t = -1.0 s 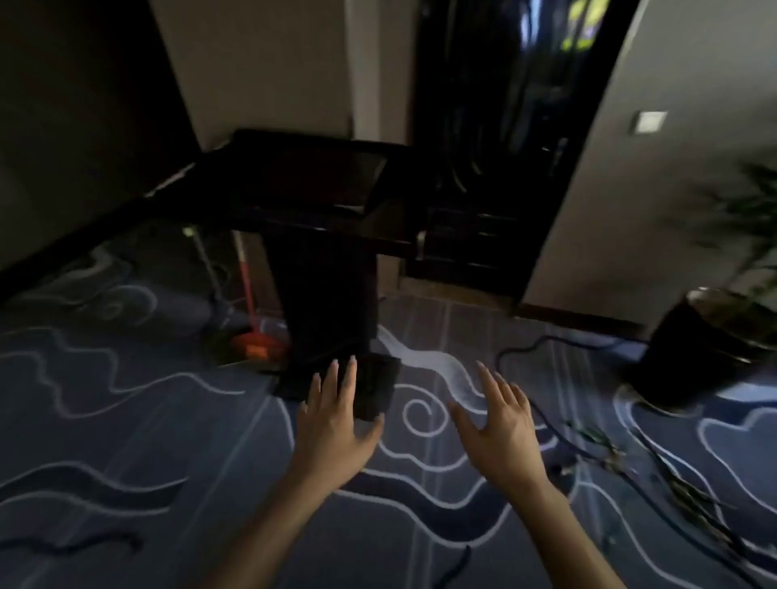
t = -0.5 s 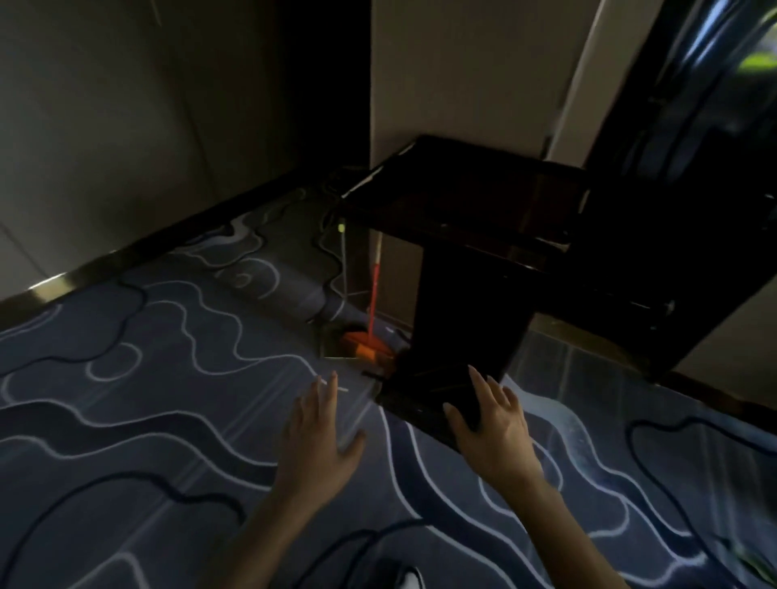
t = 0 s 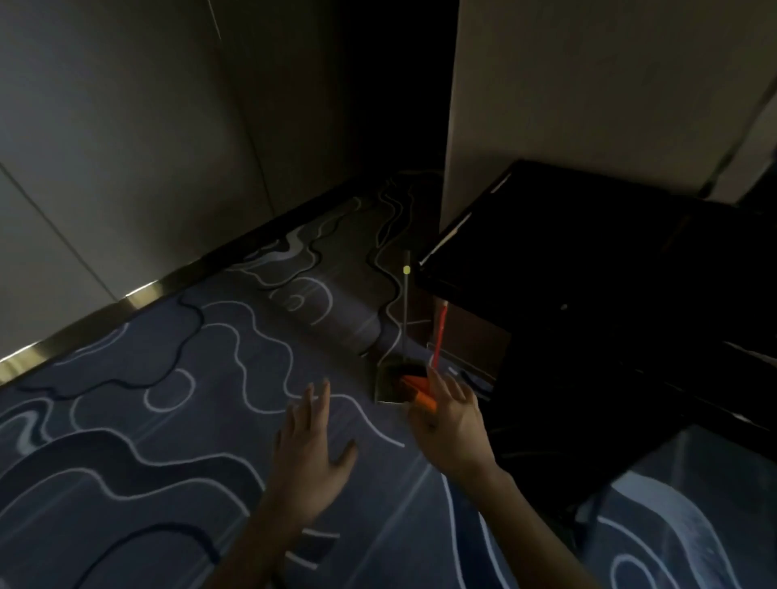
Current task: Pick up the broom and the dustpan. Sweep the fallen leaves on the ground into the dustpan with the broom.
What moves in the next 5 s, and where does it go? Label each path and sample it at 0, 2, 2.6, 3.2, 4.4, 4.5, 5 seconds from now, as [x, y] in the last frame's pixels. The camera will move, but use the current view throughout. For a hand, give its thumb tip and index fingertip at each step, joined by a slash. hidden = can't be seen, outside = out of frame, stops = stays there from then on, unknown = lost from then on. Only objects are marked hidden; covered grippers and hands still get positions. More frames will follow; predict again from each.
red broom with wooden handle: [439, 334] [439, 334] [396, 352] [379, 390] outside outside outside
green long-handled dustpan: [393, 381] [393, 381] [402, 377] [380, 386] [400, 546] [416, 554] outside
left hand: [357, 437]/[321, 374] [411, 237]/[430, 224] [384, 267]/[389, 269] [360, 280]/[360, 281] [360, 393]/[361, 388] [385, 408]/[384, 401] [555, 536]/[541, 520]
right hand: [409, 407]/[427, 370] [446, 243]/[447, 250] [384, 271]/[380, 260] [346, 297]/[340, 301] [295, 462]/[285, 465] [314, 483]/[302, 484] outside

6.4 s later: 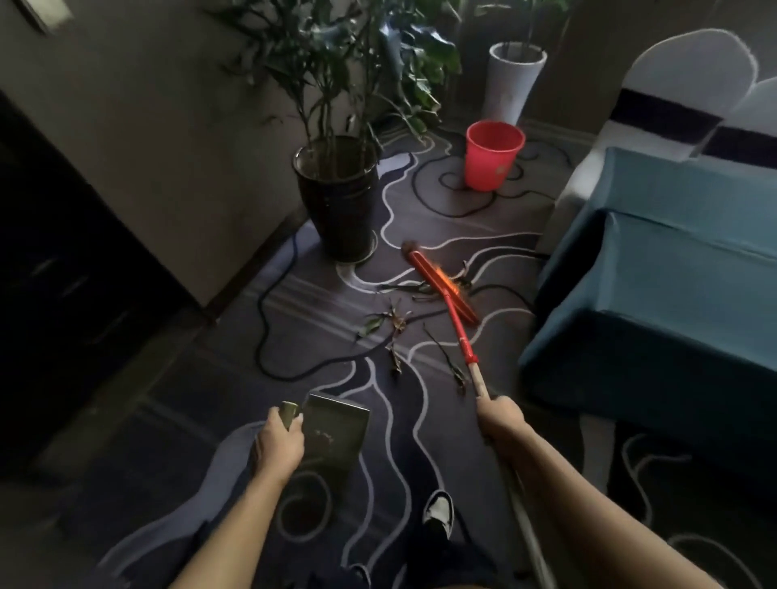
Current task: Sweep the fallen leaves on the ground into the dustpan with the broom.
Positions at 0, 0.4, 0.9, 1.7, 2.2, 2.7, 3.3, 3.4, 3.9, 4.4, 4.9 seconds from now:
red broom with wooden handle: [469, 355] [435, 306] [407, 274] [479, 206] [476, 230] [430, 261] [412, 280] [421, 282] [411, 276] [398, 248] [374, 260]
green long-handled dustpan: [330, 434] [323, 425] [326, 421] [331, 414] stops
pile of fallen leaves and stems: [410, 322] [410, 322] [410, 322] [410, 322] [410, 322] [399, 296] [384, 277] [387, 275] [393, 260] [387, 227] [387, 227]
left hand: [299, 418]/[289, 424] [279, 378]/[270, 379] [274, 354]/[267, 355] [466, 220]/[458, 242] [471, 242]/[477, 257] [408, 281]/[408, 297] [377, 295]/[360, 313] [383, 288]/[365, 303] [377, 261]/[356, 262] [360, 250]/[341, 260] [429, 292]/[436, 300]
right hand: [482, 403]/[480, 417] [450, 341]/[448, 355] [422, 308]/[414, 314] [472, 229]/[471, 240] [470, 251]/[470, 259] [412, 284]/[417, 289] [385, 300]/[385, 306] [395, 299]/[394, 303] [382, 280]/[378, 285] [371, 268]/[368, 268] [386, 282]/[388, 289]

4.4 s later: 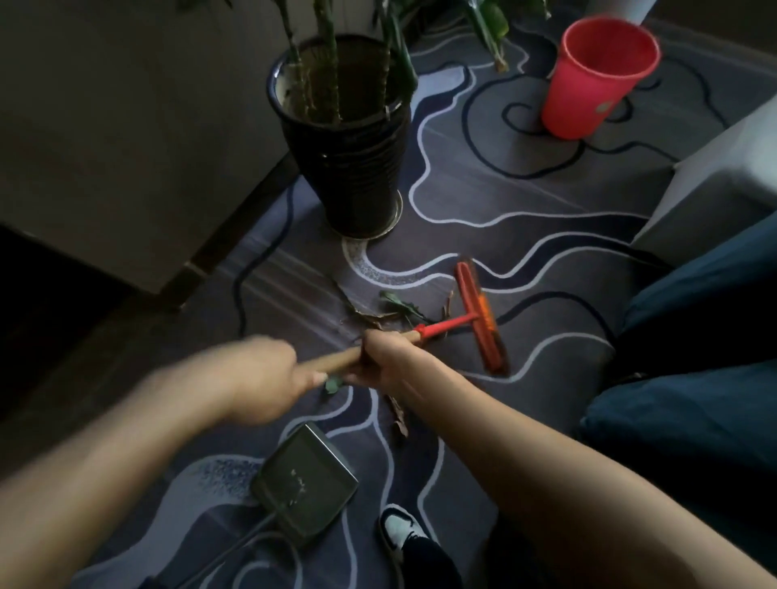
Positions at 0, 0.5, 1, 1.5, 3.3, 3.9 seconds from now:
red broom with wooden handle: [422, 333] [377, 314] [455, 337] [453, 318] [477, 286] [492, 308]
green long-handled dustpan: [305, 482] [305, 482] [305, 482] [305, 482] [317, 462] [374, 419]
pile of fallen leaves and stems: [388, 318] [388, 318] [445, 310] [422, 337] [422, 337] [432, 325]
left hand: [328, 368]/[282, 387] [473, 411]/[486, 437] unknown
right hand: [366, 349]/[360, 350] [397, 353]/[400, 357] [499, 347]/[502, 354] [498, 337]/[501, 344] [492, 322]/[489, 331] [498, 342]/[503, 331]

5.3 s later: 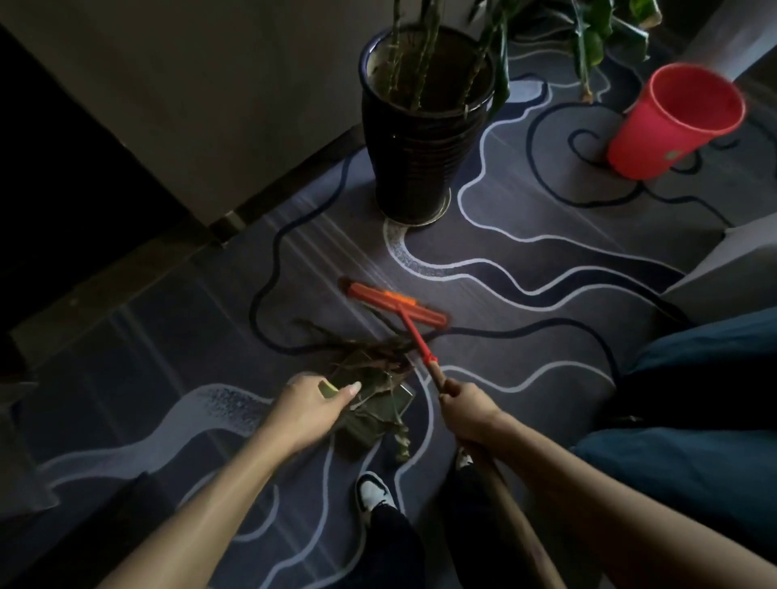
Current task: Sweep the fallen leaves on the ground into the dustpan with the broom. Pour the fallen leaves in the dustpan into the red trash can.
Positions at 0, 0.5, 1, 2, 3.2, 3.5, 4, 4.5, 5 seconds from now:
red broom with wooden handle: [429, 358] [436, 340] [463, 433] [444, 397] [403, 411] [407, 409] [395, 354] [436, 414] [562, 381]
green long-handled dustpan: [371, 401] [377, 384] [387, 383] [384, 378] [374, 406] [363, 406] [358, 411] [365, 414] [526, 365]
pile of fallen leaves and stems: [374, 374] [377, 370] [379, 374] [383, 384] [377, 394] [367, 398] [358, 400] [373, 407] [509, 358]
left hand: [359, 380]/[323, 414] [334, 396]/[335, 411] [348, 385]/[348, 391] [347, 395]/[345, 401] [352, 416]/[350, 431] [340, 428]/[338, 442] [331, 449]/[336, 462] [350, 448]/[358, 460] [466, 372]/[464, 394]
right hand: [447, 398]/[437, 401] [455, 374]/[448, 361] [505, 471]/[481, 455] [482, 429]/[462, 418] [399, 450]/[384, 447] [418, 451]/[404, 449] [416, 390]/[409, 378] [471, 451]/[455, 438] [599, 434]/[567, 410]

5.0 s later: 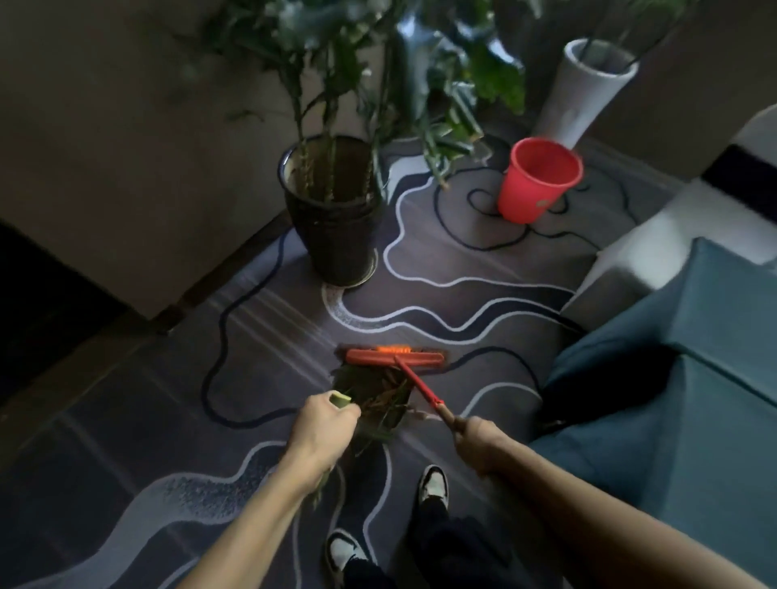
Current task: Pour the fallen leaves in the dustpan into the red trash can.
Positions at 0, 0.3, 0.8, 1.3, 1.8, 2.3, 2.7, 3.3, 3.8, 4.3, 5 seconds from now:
red broom with wooden handle: [437, 403] [520, 323] [631, 218] [647, 121] [681, 67] [717, 48] [719, 57] [708, 63] [715, 52] [723, 61] [731, 57]
green long-handled dustpan: [371, 398] [484, 303] [636, 169] [640, 63] [667, 20] [704, 7] [700, 16] [705, 3] outside [725, 4] [714, 20]
pile of fallen leaves and stems: [382, 395] [483, 307] [627, 179] [635, 73] [665, 27] [700, 14] [698, 25] [703, 14] [718, 7] [725, 41] [725, 41]
left hand: [351, 410]/[348, 426] [453, 298]/[452, 307] [608, 131]/[615, 137] [626, 31]/[630, 31] outside/[655, 1] outside outside outside outside [718, 7]/[710, 11] [714, 11]/[707, 12]
right hand: [462, 435]/[447, 424] [542, 354]/[530, 358] [647, 246]/[627, 251] [658, 135]/[643, 147] [690, 82]/[676, 94] [726, 51]/[711, 70] [720, 63]/[708, 79] [712, 68]/[699, 82] [718, 57]/[706, 69] [723, 65]/[711, 77] [734, 59]/[723, 69]

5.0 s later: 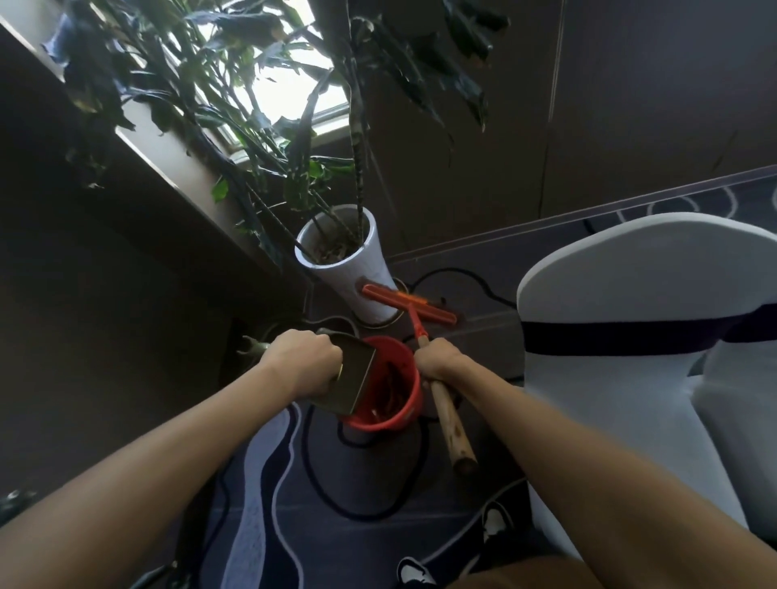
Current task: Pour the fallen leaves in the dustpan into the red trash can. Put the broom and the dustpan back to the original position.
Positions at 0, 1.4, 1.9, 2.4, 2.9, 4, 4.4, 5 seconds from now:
red broom with wooden handle: [421, 336] outside hidden hidden hidden hidden hidden hidden
right hand: [424, 355]/[427, 344] outside unknown

